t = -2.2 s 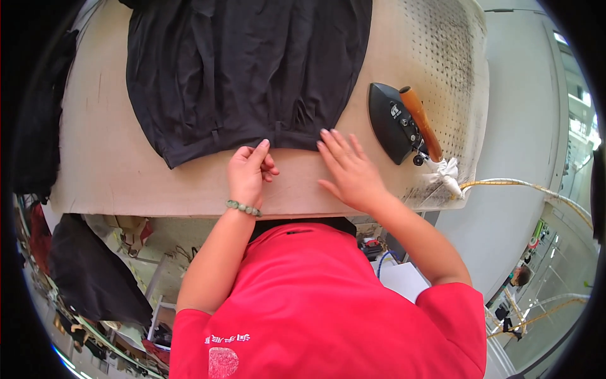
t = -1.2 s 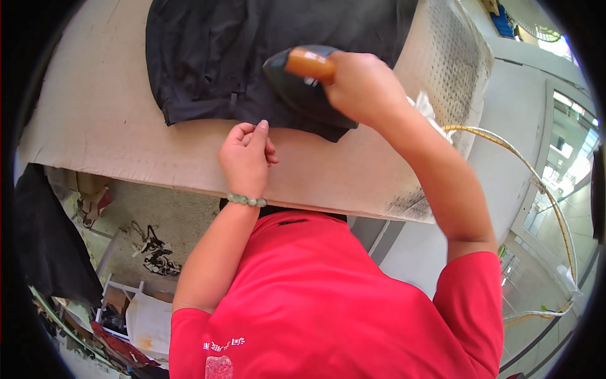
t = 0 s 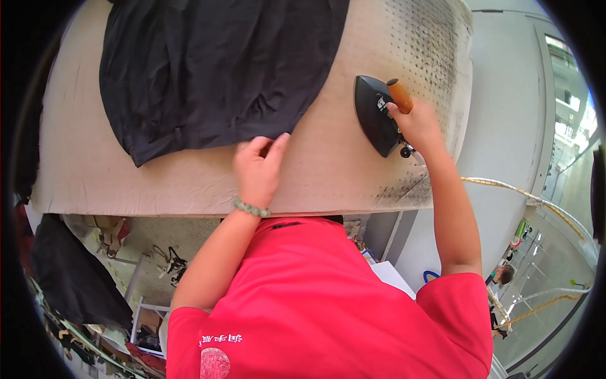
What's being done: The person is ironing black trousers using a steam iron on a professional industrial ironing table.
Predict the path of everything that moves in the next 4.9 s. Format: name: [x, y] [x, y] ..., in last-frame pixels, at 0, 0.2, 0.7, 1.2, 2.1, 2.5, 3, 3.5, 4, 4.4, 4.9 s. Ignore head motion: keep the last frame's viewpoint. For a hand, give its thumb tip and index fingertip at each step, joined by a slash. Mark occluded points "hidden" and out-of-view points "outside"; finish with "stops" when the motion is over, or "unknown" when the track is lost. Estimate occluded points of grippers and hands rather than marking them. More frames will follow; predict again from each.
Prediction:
black trousers: [220, 66] [217, 63] [215, 70] [176, 55] [127, 49] [127, 49] [142, 73] [170, 73] [196, 73] [209, 39] outside
steam iron with wooden handle: [383, 114] [384, 117] [304, 121] [174, 116] [121, 125] [148, 168] [221, 118] [323, 152] [269, 102] [360, 109] [418, 114]
left hand: [284, 137]/[280, 142] [252, 117]/[257, 125] [241, 148]/[239, 149] [169, 158]/[177, 171] [205, 172]/[217, 174] [124, 212]/[124, 206] [145, 170]/[137, 164] [140, 176]/[134, 174] [240, 139]/[242, 151] [250, 146]/[254, 144] [62, 236]/[44, 187]
right hand: [391, 105]/[399, 108] [392, 106]/[400, 111] [317, 121]/[327, 102] [195, 110]/[195, 96] [130, 116]/[136, 108] [155, 165]/[157, 153] [224, 120]/[245, 95] [314, 152]/[327, 144] [284, 107]/[300, 89] [367, 100]/[377, 93] [425, 100]/[437, 95]

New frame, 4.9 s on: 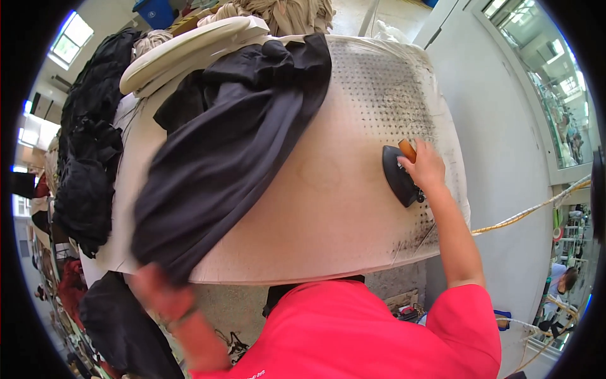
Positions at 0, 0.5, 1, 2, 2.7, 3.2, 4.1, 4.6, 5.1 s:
black trousers: [232, 142] [206, 199] [154, 164] [228, 81] [248, 178] [252, 190] [256, 191] [254, 191] [256, 184]
left hand: [158, 257]/[147, 233] [87, 316]/[90, 305] [63, 249]/[63, 239] [63, 151]/[73, 143] [131, 225]/[131, 225] [139, 239]/[141, 237] [174, 246]/[172, 243] [239, 248]/[236, 245] [223, 251]/[210, 243]
right hand: [403, 159]/[413, 149] [309, 178]/[312, 168] [407, 123]/[397, 120] [443, 56]/[449, 72] [368, 200]/[370, 204] [368, 220]/[369, 222] [364, 219]/[365, 222] [307, 242]/[309, 235] [278, 232]/[286, 230]

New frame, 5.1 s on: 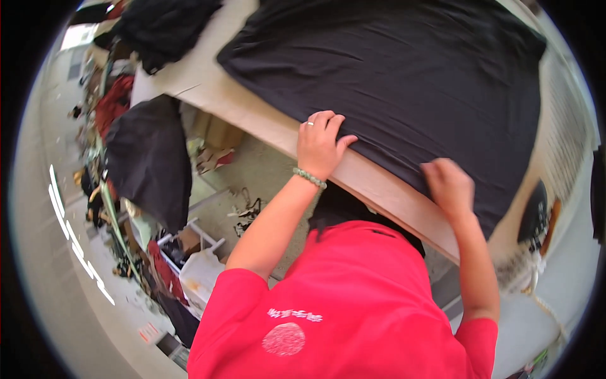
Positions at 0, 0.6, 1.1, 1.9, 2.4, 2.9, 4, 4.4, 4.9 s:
black trousers: [398, 85] [399, 92] [400, 103] [396, 105] [398, 106] [398, 106] [402, 99] [398, 114] [403, 114]
left hand: [349, 139]/[340, 121] [231, 52]/[231, 57] [249, 80]/[252, 73] [279, 124]/[284, 110] [273, 119]/[276, 109] [337, 179]/[359, 164] [439, 177]/[455, 177] [486, 236]/[503, 216] [467, 260]/[487, 236]
right hand: [428, 166]/[435, 170] [406, 124]/[406, 99] [253, 98]/[254, 83] [302, 123]/[301, 107] [290, 145]/[291, 114] [450, 235]/[464, 229] [489, 227]/[483, 239] [489, 232]/[485, 238] [542, 214]/[548, 215]

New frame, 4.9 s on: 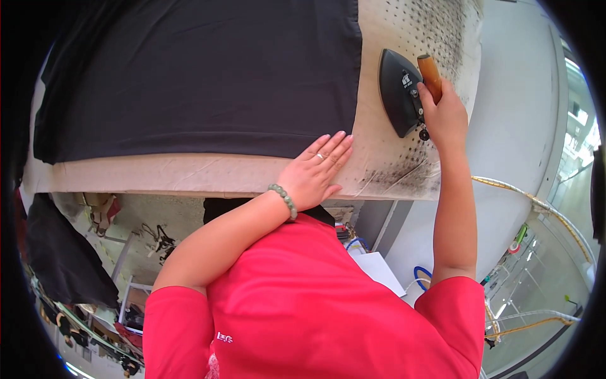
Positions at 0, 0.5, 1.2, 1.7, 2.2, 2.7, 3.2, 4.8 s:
black trousers: [204, 78] [204, 78] [204, 78] [204, 78] [204, 78] [204, 78] [193, 30] [207, 50]
steam iron with wooden handle: [407, 92] [285, 103] [367, 141] [247, 122] [104, 131] [70, 139] [64, 142] [406, 103]
left hand: [341, 187]/[350, 147] [340, 195]/[351, 164] [300, 193]/[303, 156] [188, 162]/[180, 150] [60, 157]/[58, 161] [46, 159]/[45, 159] [41, 152]/[42, 151] [68, 137]/[70, 148]
right hand: [421, 86]/[433, 84] [302, 116]/[308, 93] [381, 147]/[389, 125] [266, 127]/[268, 112] [114, 137]/[116, 119] [78, 152]/[76, 128] [70, 156]/[67, 131] [340, 131]/[356, 136]

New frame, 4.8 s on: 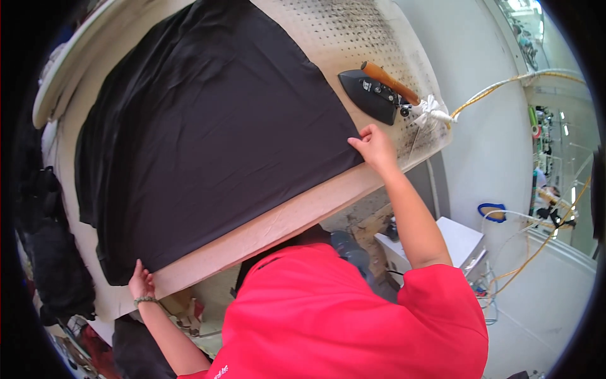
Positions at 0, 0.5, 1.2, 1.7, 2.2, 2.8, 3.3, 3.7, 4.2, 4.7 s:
black trousers: [213, 142] [192, 139] [201, 135] [203, 200] [110, 99] [179, 113] [185, 137] [201, 146] [208, 147] [216, 157]
left hand: [136, 260]/[141, 268] [134, 260]/[140, 259] [135, 280]/[139, 272] [101, 343]/[97, 324] unknown
right hand: [350, 142]/[363, 138] [366, 132]/[368, 137] [364, 174]/[359, 178] [502, 200]/[496, 189] unknown

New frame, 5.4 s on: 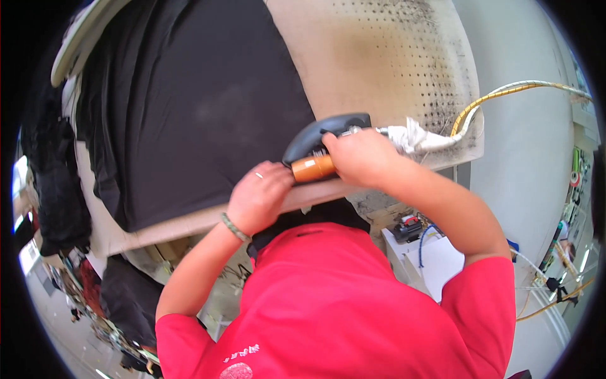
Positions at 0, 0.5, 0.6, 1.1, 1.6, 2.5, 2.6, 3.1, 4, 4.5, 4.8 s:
black trousers: [189, 114] [189, 114] [202, 46] [210, 70] [203, 70] [214, 85] [213, 86] [208, 69] stops
steam iron with wooden handle: [327, 147] [328, 144] [328, 144] [319, 116] [276, 9] [324, 1] stops
left hand: [287, 186]/[294, 172] [295, 99]/[302, 83] [293, 98]/[298, 81] [288, 65]/[284, 48] outside outside outside outside [262, 19]/[265, 13] [267, 27]/[270, 24] [268, 23]/[272, 22]
right hand: [340, 159]/[337, 145] [333, 158]/[339, 140] [331, 154]/[339, 141] [325, 126]/[332, 118] [286, 3]/[288, 5] [315, 45]/[334, 34] [313, 75]/[333, 67] [305, 125]/[302, 113] [277, 34]/[278, 30] stops

